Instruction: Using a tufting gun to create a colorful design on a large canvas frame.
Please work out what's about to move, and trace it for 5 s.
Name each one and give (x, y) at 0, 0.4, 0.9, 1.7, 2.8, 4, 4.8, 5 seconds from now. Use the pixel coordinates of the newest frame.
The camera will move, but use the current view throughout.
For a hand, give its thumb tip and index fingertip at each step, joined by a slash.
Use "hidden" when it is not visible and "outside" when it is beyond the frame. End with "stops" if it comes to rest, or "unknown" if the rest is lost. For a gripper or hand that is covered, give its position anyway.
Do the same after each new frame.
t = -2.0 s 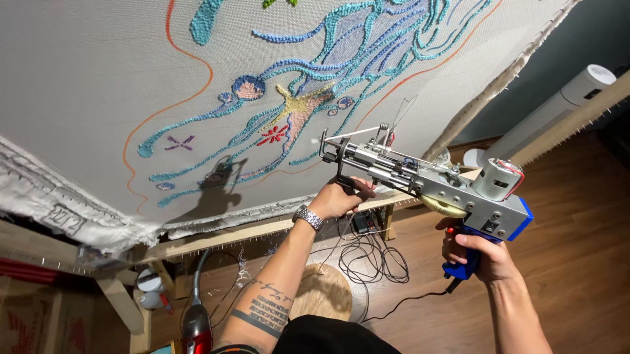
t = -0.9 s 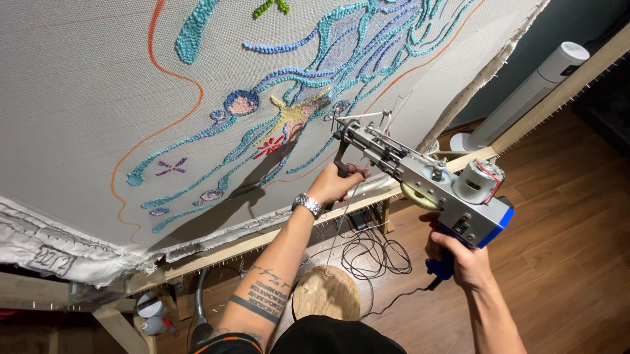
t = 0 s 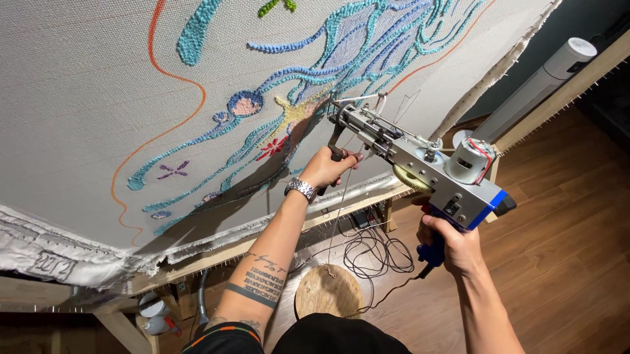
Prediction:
silver and blue tufting gun: (429, 171) (414, 163) (372, 154) (371, 156) (389, 158) (463, 183) (461, 183) (455, 183)
left hand: (357, 162)/(357, 162) (351, 150)/(350, 153) (320, 132)/(313, 134) (305, 118)/(296, 123) (338, 131)/(338, 129) (359, 130)/(359, 121) (322, 103)/(319, 104) (322, 133)/(320, 133)
right hand: (420, 217)/(423, 217) (410, 207)/(415, 206) (381, 198)/(387, 195) (361, 208)/(369, 205) (390, 211)/(399, 197) (459, 241)/(460, 217) (460, 240)/(459, 217) (454, 241)/(452, 216)

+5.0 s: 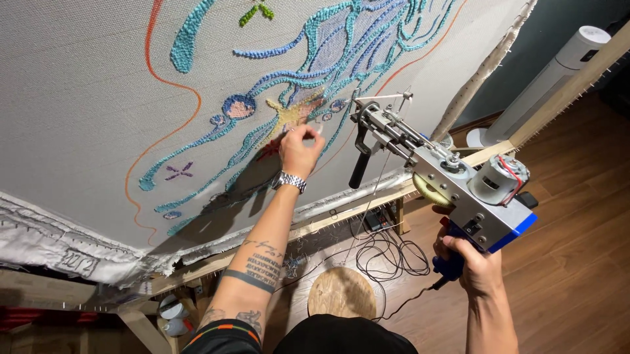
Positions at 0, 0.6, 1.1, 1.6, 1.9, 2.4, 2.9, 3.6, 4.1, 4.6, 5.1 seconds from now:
silver and blue tufting gun: (448, 183) (432, 185) (427, 182) (424, 178) (421, 175) (402, 159) (379, 159) (366, 161) (372, 161) (388, 166) (428, 175)
left hand: (318, 138)/(316, 138) (320, 107)/(321, 108) (352, 154)/(358, 149) (369, 168)/(369, 173) (366, 166)/(366, 171) (360, 154)/(358, 154) (327, 141)/(319, 140) (323, 129)/(299, 141) (324, 127)/(302, 140) (342, 140)/(340, 137) (373, 156)/(373, 167)
right hand: (448, 242)/(447, 216) (427, 240)/(429, 230) (423, 237)/(427, 231) (420, 232)/(427, 225) (417, 228)/(425, 221) (406, 210)/(410, 202) (371, 208)/(374, 203) (364, 213)/(370, 203) (368, 211)/(370, 200) (386, 218)/(386, 194) (431, 236)/(428, 214)

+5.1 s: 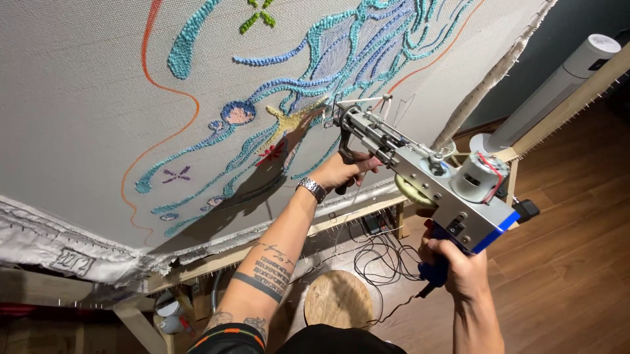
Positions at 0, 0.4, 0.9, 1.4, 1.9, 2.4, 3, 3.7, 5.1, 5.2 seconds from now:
silver and blue tufting gun: (432, 184) (453, 180) (448, 191) (423, 188) (424, 187) (421, 183) (404, 167) (373, 160) (382, 162) (389, 163)
left hand: (377, 162)/(377, 174) (386, 154)/(386, 156) (320, 114)/(327, 113) (343, 167)/(358, 156) (368, 181)/(365, 181) (369, 183)/(368, 180) (358, 164)/(356, 158) (319, 137)/(306, 140) (329, 129)/(325, 137) (339, 139)/(338, 132)
right hand: (433, 247)/(431, 223) (451, 244)/(448, 222) (448, 257)/(445, 227) (420, 249)/(424, 238) (423, 249)/(423, 236) (418, 246)/(418, 231) (397, 222)/(398, 212) (364, 210)/(367, 208) (377, 216)/(382, 203) (387, 221)/(390, 206)

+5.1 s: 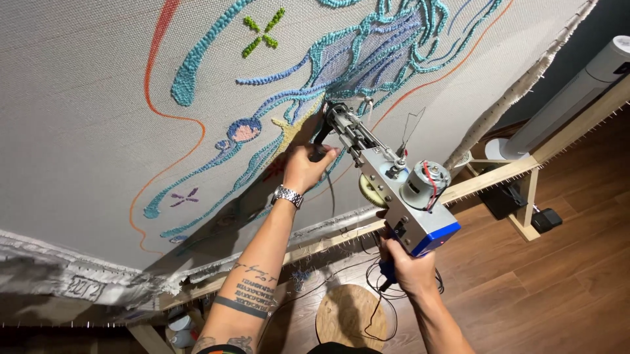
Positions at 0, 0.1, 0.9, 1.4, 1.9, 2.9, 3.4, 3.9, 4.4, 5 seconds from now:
silver and blue tufting gun: (392, 185) (399, 186) (457, 209) (428, 204) (427, 195) (383, 185) (378, 185) (381, 184) (400, 192) (456, 219)
left hand: (337, 151)/(333, 158) (347, 161)/(346, 152) (388, 178)/(389, 175) (370, 194)/(371, 195) (369, 190)/(369, 189) (325, 157)/(316, 167) (328, 151)/(311, 165) (332, 148)/(315, 161) (350, 167)/(340, 148) (396, 186)/(397, 187)
right hand: (387, 242)/(392, 228) (398, 247)/(401, 231) (450, 278)/(455, 268) (428, 273)/(430, 263) (424, 265)/(431, 253) (373, 243)/(370, 232) (374, 239)/(372, 220) (377, 240)/(374, 220) (401, 253)/(400, 239) (448, 287)/(459, 280)

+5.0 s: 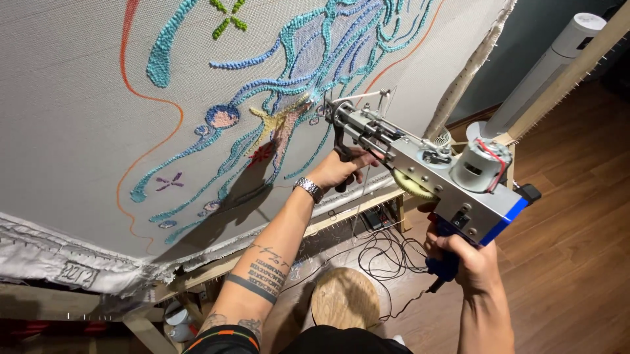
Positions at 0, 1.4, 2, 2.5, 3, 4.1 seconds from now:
silver and blue tufting gun: (432, 177) (443, 182) (439, 185) (437, 185) (428, 182) (421, 186)
left hand: (376, 154)/(378, 156) (295, 97)/(297, 94) (306, 106)/(301, 102) (302, 120)/(300, 121) (356, 174)/(358, 161) (358, 168)/(345, 185)
right hand: (428, 238)/(438, 231) (450, 248)/(446, 215) (447, 251)/(440, 219) (446, 251)/(444, 218) (446, 241)/(436, 214) (424, 229)/(426, 229)

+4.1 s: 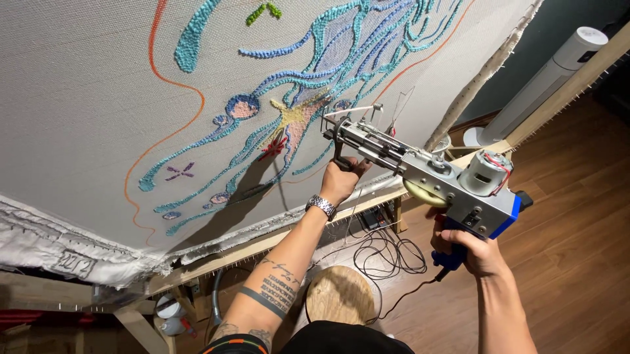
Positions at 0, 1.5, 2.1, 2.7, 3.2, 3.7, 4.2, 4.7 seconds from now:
silver and blue tufting gun: (435, 184) (426, 155) (375, 153) (384, 151) (387, 151) (401, 151) (441, 170) (464, 169)
left hand: (369, 164)/(355, 179) (369, 145)/(357, 157) (341, 132)/(329, 144) (338, 137)/(323, 148) (343, 126)/(335, 143) (355, 132)/(347, 129) (383, 154)/(385, 157) (397, 148)/(399, 151)
right hand: (439, 226)/(441, 226) (426, 210)/(431, 206) (385, 204)/(397, 191) (380, 198)/(382, 195) (390, 195)/(384, 179) (407, 207)/(403, 195) (458, 234)/(447, 201) (478, 239)/(470, 212)

